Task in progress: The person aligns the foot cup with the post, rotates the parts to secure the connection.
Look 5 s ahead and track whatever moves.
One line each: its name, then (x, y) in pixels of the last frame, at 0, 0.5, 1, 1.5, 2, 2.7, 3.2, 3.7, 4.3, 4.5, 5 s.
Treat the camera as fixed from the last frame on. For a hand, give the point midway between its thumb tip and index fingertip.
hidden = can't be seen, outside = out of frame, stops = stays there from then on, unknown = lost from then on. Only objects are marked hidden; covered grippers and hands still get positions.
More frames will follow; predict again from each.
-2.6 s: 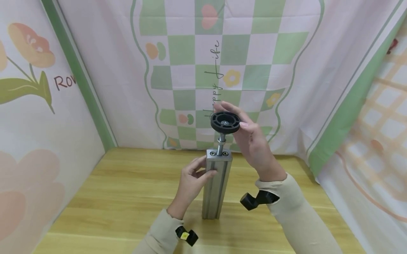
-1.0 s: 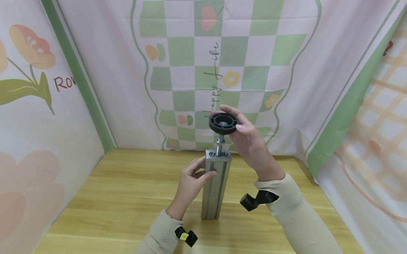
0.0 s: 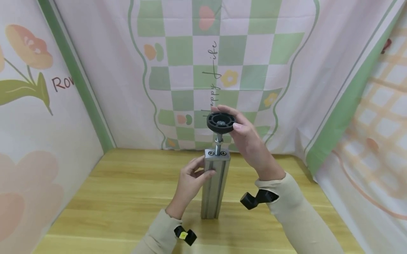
right hand: (233, 116) (233, 120) (238, 111) (236, 118) (237, 121) (241, 112) (236, 117) (236, 122) (237, 112) (237, 114) (237, 121)

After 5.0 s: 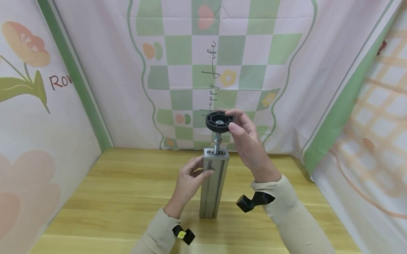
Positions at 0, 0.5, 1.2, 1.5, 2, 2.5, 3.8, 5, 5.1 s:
right hand: (236, 120) (237, 110) (234, 116) (236, 120) (234, 111) (234, 116) stops

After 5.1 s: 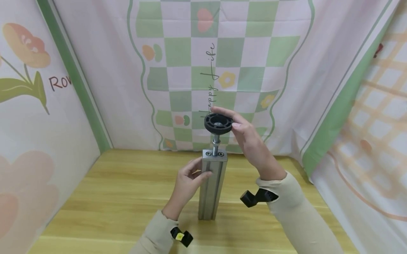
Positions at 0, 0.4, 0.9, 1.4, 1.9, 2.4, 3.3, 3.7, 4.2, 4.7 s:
right hand: (232, 116) (231, 121) (230, 119) (231, 116) (229, 119) (232, 113) (234, 124) (233, 115) (233, 113) (233, 122)

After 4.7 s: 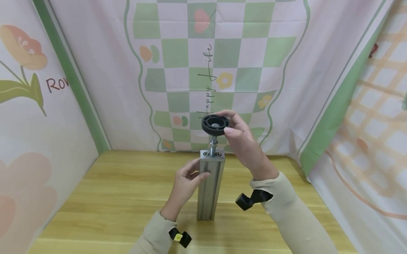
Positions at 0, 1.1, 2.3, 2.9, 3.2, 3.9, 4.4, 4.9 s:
right hand: (230, 122) (229, 115) (228, 116) (229, 119) (231, 123) (229, 114) (229, 118) (230, 123)

